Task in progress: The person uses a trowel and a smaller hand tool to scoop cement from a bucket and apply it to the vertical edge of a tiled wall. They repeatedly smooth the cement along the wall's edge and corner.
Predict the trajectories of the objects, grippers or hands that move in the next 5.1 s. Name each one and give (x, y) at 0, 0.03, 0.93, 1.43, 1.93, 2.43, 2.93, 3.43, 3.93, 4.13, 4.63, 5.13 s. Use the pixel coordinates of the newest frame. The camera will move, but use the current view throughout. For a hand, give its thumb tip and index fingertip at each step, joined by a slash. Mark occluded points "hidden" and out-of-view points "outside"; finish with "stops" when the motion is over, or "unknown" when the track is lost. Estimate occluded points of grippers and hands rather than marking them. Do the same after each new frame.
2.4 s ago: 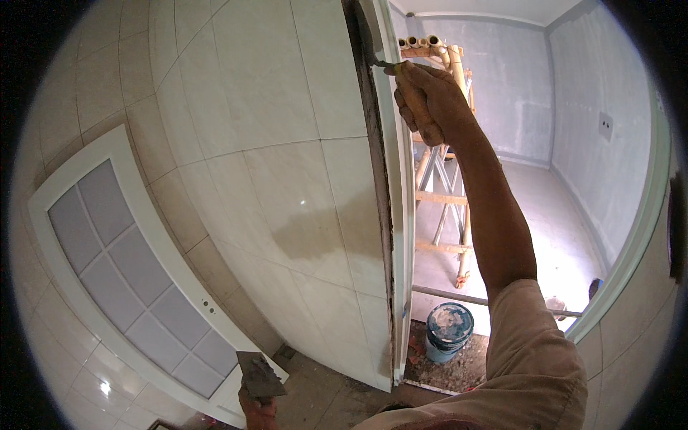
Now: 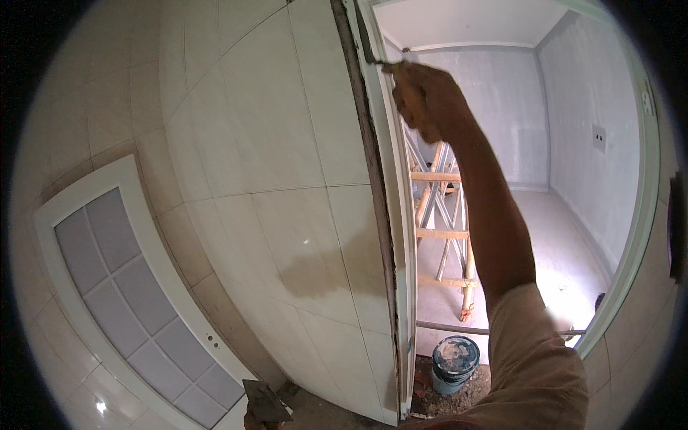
pointed trowel with wooden handle: (371, 57) (368, 47) (374, 51) (336, 397) (346, 421) (365, 423) (407, 300) (384, 213) (375, 183) (375, 193) (380, 177) (376, 173)
rectangular plastering float: (265, 403) (264, 403) (261, 400) (278, 399) (301, 404) (327, 399) (320, 398) (298, 409) (290, 407) (291, 403) (295, 407) (291, 410)
left hand: (262, 404)/(265, 395) (257, 402)/(263, 393) (252, 397)/(257, 386) (263, 396)/(275, 384) (287, 399)/(299, 393) (318, 388)/(328, 387) (306, 394)/(314, 390) (284, 409)/(292, 403) (276, 406)/(283, 401) (279, 403)/(289, 398) (280, 408)/(287, 400) (278, 410)/(285, 403)
right hand: (400, 73)/(389, 84) (399, 59)/(387, 71) (375, 39)/(375, 49) (368, 390)/(368, 387) (375, 417)/(375, 419) (391, 419)/(396, 429) (439, 331)/(418, 327) (413, 249)/(399, 241) (396, 220)/(388, 211) (395, 231)/(387, 221) (411, 201)/(395, 201) (405, 204)/(393, 206)

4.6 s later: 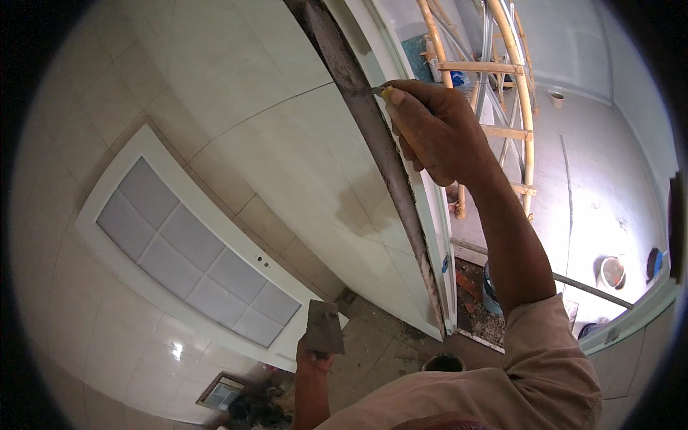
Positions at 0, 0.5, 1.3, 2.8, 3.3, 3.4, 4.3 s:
pointed trowel with wooden handle: (349, 71) (344, 67) (349, 63) (324, 17) (362, 92) stops
right hand: (397, 95)/(384, 97) (391, 101)/(384, 104) (399, 86)/(387, 88) (369, 30)/(364, 40) (411, 119)/(396, 131) (407, 122)/(396, 133) (404, 115)/(394, 123)

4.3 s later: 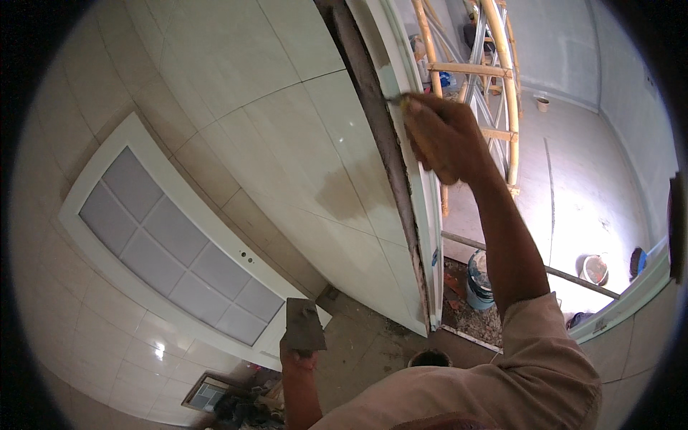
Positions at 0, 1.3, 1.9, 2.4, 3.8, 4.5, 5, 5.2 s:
pointed trowel with wooden handle: (370, 82) (354, 3) (353, 19) (366, 32) (371, 72) (384, 149) (379, 322) (387, 327)
rectangular plastering float: (304, 325) (310, 311) (302, 318) (294, 320) (294, 313) (299, 315) (330, 309) (342, 314)
left hand: (291, 332)/(298, 320) (295, 311)/(303, 301) (288, 323)/(297, 314) (280, 320)/(289, 311) (280, 314)/(290, 303) (283, 318)/(293, 308) (317, 310)/(326, 303) (328, 308)/(339, 304)
right hand: (413, 104)/(400, 112) (409, 10)/(391, 29) (387, 33)/(387, 53) (413, 47)/(398, 60) (415, 88)/(400, 89) (414, 189)/(410, 181) (412, 322)/(408, 319) (415, 327)/(412, 328)

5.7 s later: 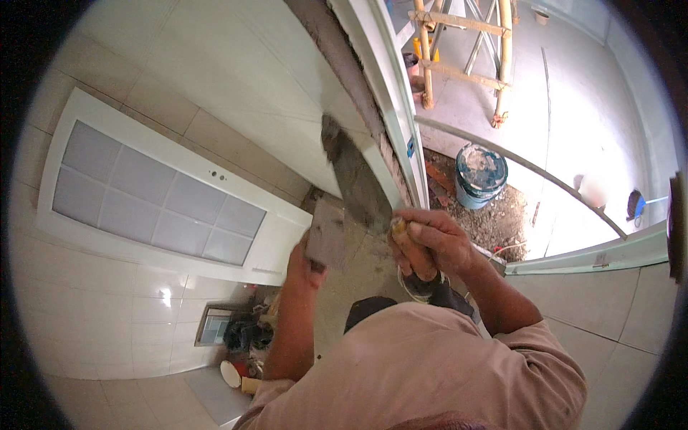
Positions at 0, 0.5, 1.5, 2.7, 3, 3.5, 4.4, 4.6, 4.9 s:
pointed trowel with wooden handle: (365, 196) (342, 62) (355, 46) (338, 5) (335, 30) outside outside outside outside
rectangular plastering float: (327, 234) (307, 267) (300, 241) (302, 223) (296, 232) (292, 233) (290, 231) stops
left hand: (308, 232)/(318, 227) (286, 263)/(297, 258) (281, 240)/(290, 234) (284, 220)/(294, 213) (278, 232)/(288, 223) (278, 239)/(286, 230) (275, 232)/(282, 224) stops
right hand: (412, 226)/(385, 222) (388, 100)/(372, 94) (402, 67)/(385, 71) (388, 24)/(372, 30) (385, 51)/(366, 62) outside/(346, 7) outside/(351, 4) outside (352, 4)/(341, 22)

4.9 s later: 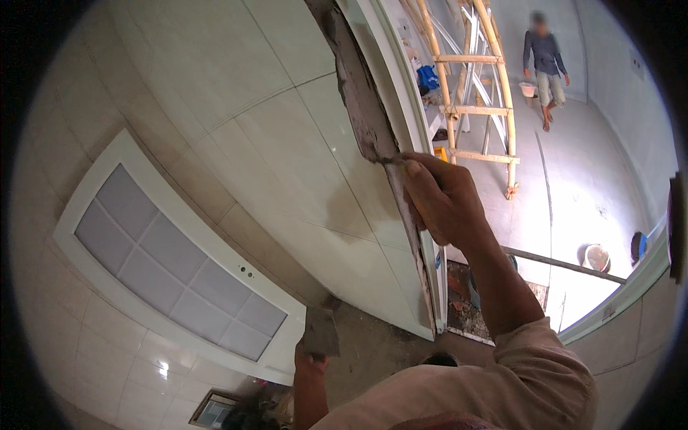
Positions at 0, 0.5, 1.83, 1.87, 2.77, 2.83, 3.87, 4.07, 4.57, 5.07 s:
pointed trowel with wooden handle: (372, 131) (368, 80) (379, 98) (379, 100) (395, 192) (404, 190) (413, 257) (406, 249) (414, 262) (411, 242)
right hand: (414, 159)/(399, 168) (412, 94)/(402, 114) (422, 119)/(413, 144) (422, 122)/(413, 146) (433, 211)/(415, 208) (435, 209)/(419, 208) (435, 277)/(425, 274) (429, 271)/(421, 266) (436, 284)/(426, 281) (434, 267)/(427, 261)

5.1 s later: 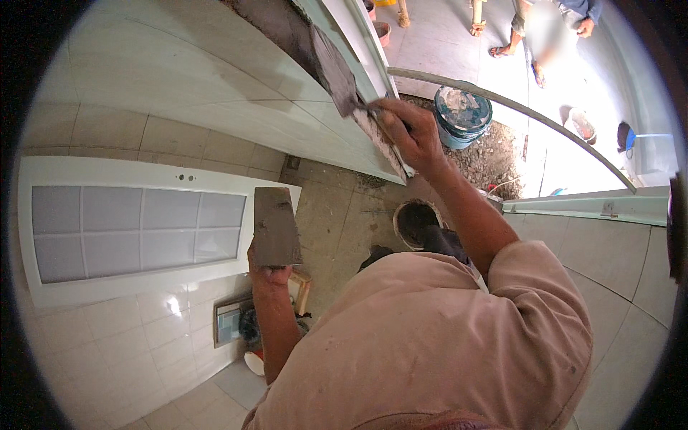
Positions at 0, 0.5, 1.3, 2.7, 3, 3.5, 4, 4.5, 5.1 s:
pointed trowel with wooden handle: (342, 88) (343, 100) (387, 201) (393, 231) (380, 243) (376, 150) (353, 143) (369, 128) (365, 156)
rectangular plastering float: (276, 227) (279, 223) (302, 197) (327, 218) (347, 207) (315, 248) (306, 271) (308, 264) (311, 263)
left hand: (255, 234)/(269, 222) (259, 230)/(271, 218) (285, 200)/(300, 188) (323, 216)/(334, 210) (333, 190)/(348, 192) (305, 237)/(315, 237) (295, 264)/(306, 264) (296, 257)/(305, 255) (300, 253)/(310, 251)
right hand: (384, 119)/(373, 110) (385, 126)/(373, 120) (422, 205)/(418, 200) (416, 251)/(411, 246) (403, 263)/(397, 263) (394, 185)/(394, 170) (382, 182)/(386, 162) (394, 160)/(394, 143) (397, 172)/(397, 153)

